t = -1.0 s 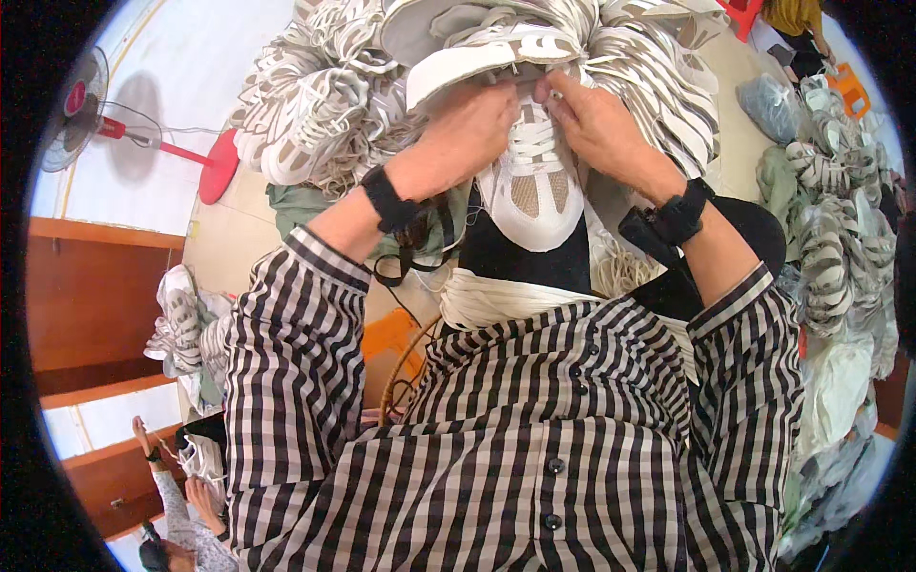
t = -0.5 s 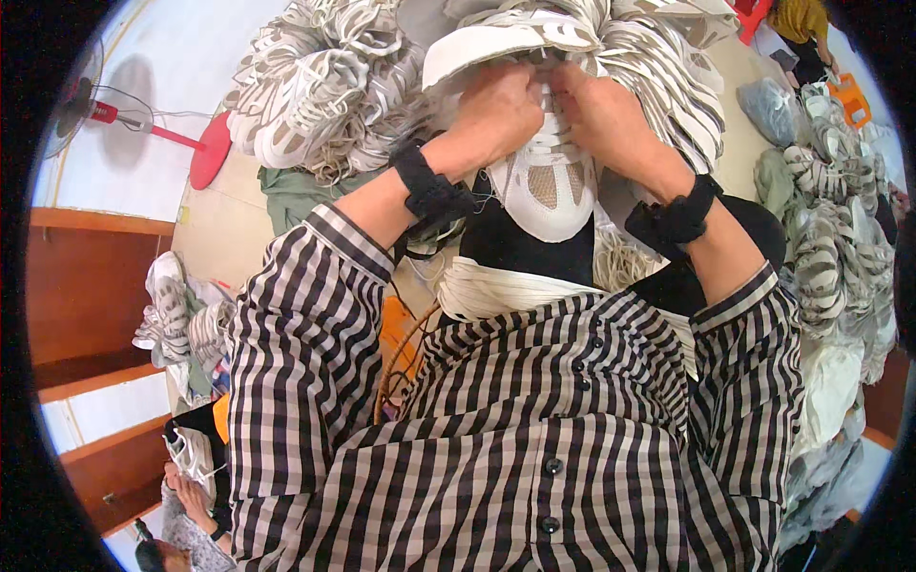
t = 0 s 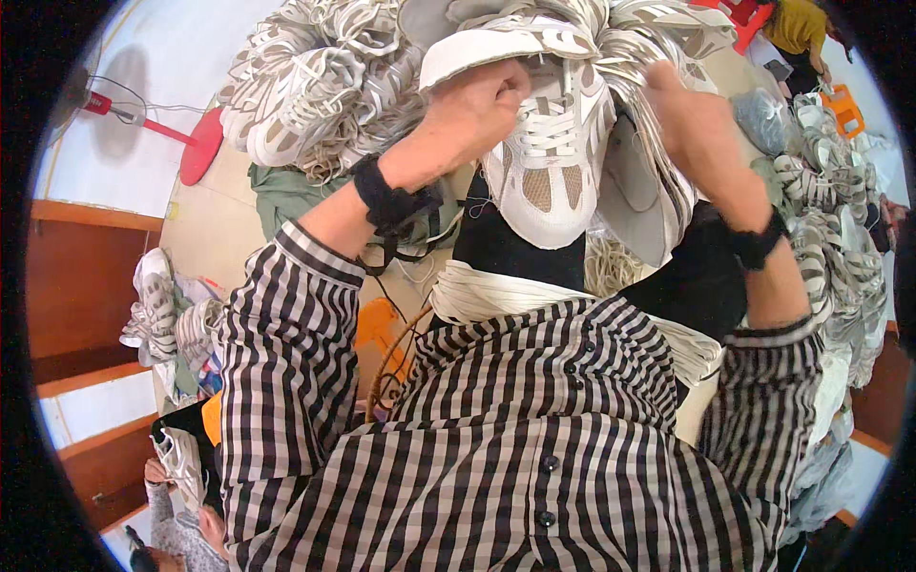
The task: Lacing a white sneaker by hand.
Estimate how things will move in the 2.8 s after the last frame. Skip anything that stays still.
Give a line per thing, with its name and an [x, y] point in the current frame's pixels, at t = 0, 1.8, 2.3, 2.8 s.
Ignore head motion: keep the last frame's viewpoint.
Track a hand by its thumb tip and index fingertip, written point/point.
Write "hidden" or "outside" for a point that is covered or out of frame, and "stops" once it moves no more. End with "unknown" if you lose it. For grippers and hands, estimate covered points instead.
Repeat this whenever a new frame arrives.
white shoelace: [551, 117] hidden hidden [701, 141]
left hand: [519, 89]/[519, 89] [526, 104]/[534, 76] [522, 104]/[531, 80] [507, 101]/[527, 84]

